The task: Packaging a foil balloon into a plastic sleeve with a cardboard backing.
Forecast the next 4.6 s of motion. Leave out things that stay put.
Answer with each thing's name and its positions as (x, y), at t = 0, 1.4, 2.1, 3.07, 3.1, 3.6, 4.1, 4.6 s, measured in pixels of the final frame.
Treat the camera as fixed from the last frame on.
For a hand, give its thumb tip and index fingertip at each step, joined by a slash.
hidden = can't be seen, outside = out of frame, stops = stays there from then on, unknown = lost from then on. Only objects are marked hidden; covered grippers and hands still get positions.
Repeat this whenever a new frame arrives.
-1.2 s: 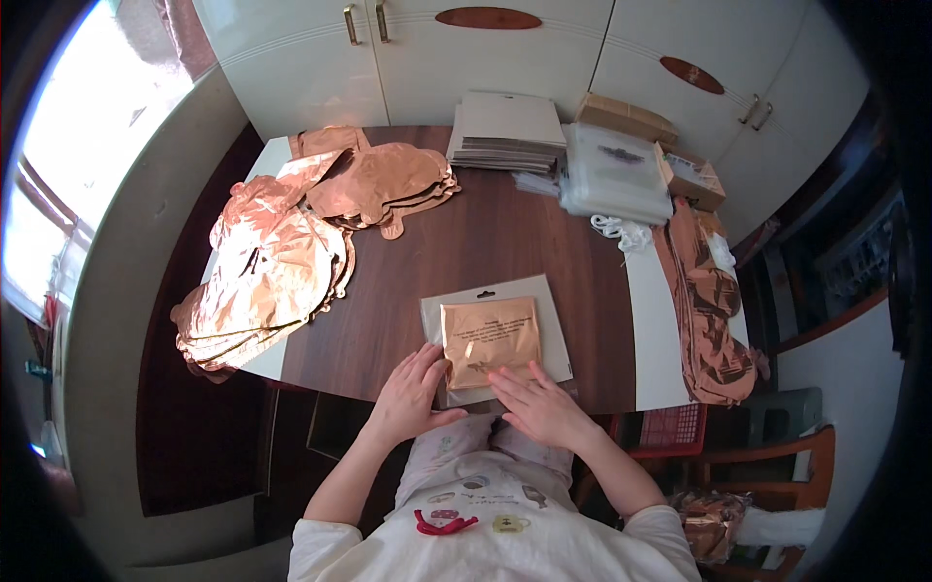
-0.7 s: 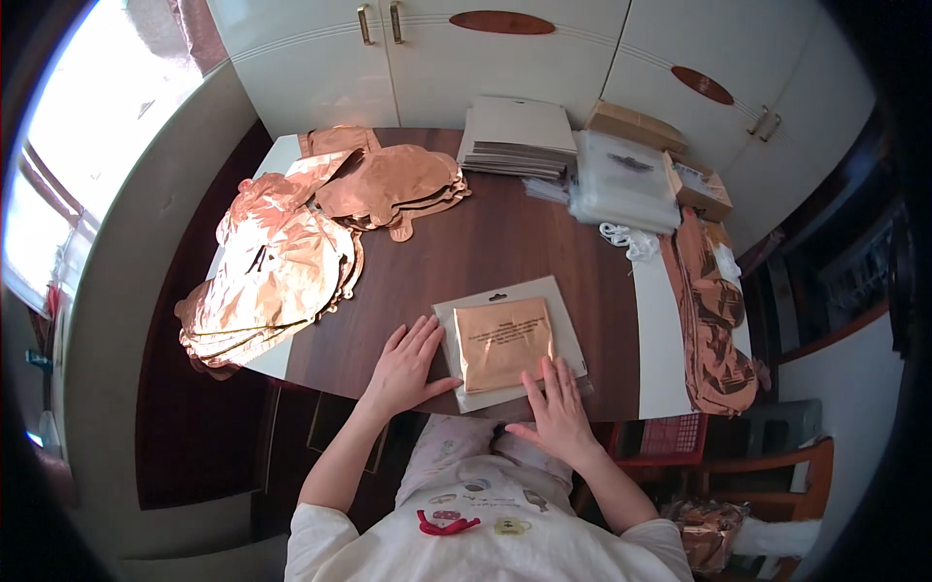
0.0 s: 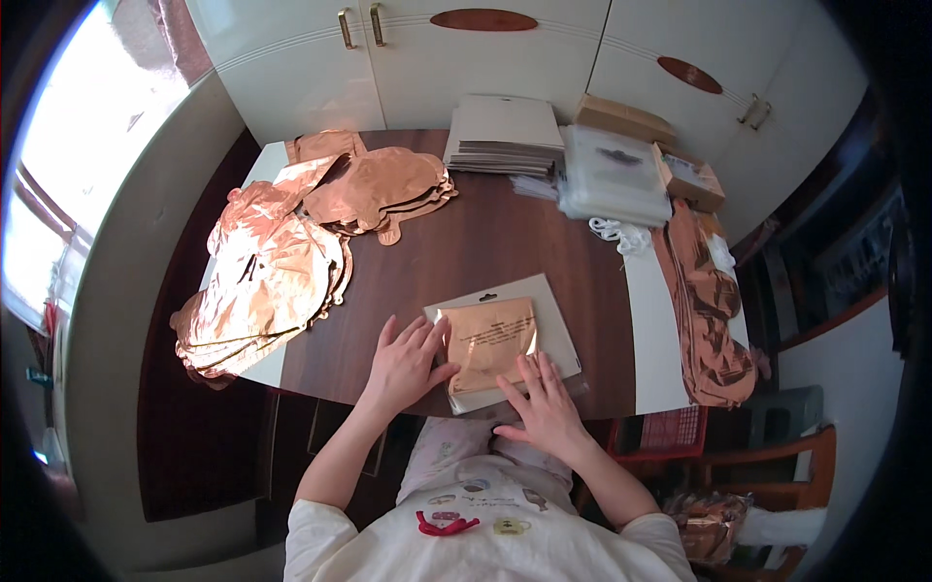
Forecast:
thin translucent straw: hidden hidden hidden (548, 281) (558, 302) (555, 390) (564, 357) (556, 336)
left hand: (458, 368)/(440, 316) (485, 386)/(462, 314) (486, 384)/(458, 314) (483, 379)/(471, 317) (480, 378)/(467, 316) unknown
right hand: (497, 431)/(502, 375) (535, 387)/(543, 361) (530, 266)/(532, 251) (573, 288)/(572, 283) (577, 318)/(574, 313) (572, 407)/(568, 401) (566, 386)/(561, 370) (562, 376)/(556, 370)

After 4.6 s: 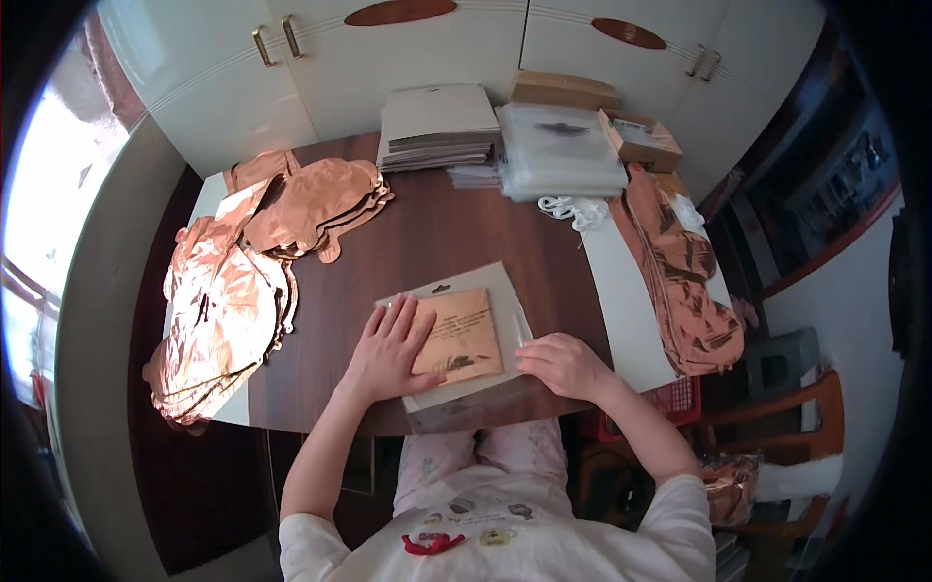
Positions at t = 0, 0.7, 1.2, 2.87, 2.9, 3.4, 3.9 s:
clear sleeve with cardboard backing and folded copper balloon: (456, 336) (463, 331) (464, 333) (457, 364) (457, 364) (458, 361) (456, 355)
thin translucent straw: (518, 330) hidden hidden (525, 371) stops
left hand: (442, 375)/(427, 311) (447, 368)/(437, 302) (446, 370)/(439, 302) (398, 415)/(397, 419) (397, 415)/(396, 418) (467, 447)/(457, 400) (397, 395)/(376, 360)
right hand: (532, 370)/(525, 366) (422, 429)/(424, 417) (422, 431)/(426, 425) (537, 399)/(547, 405) (538, 397)/(548, 404) (526, 422)/(507, 406) (537, 420)/(526, 395)

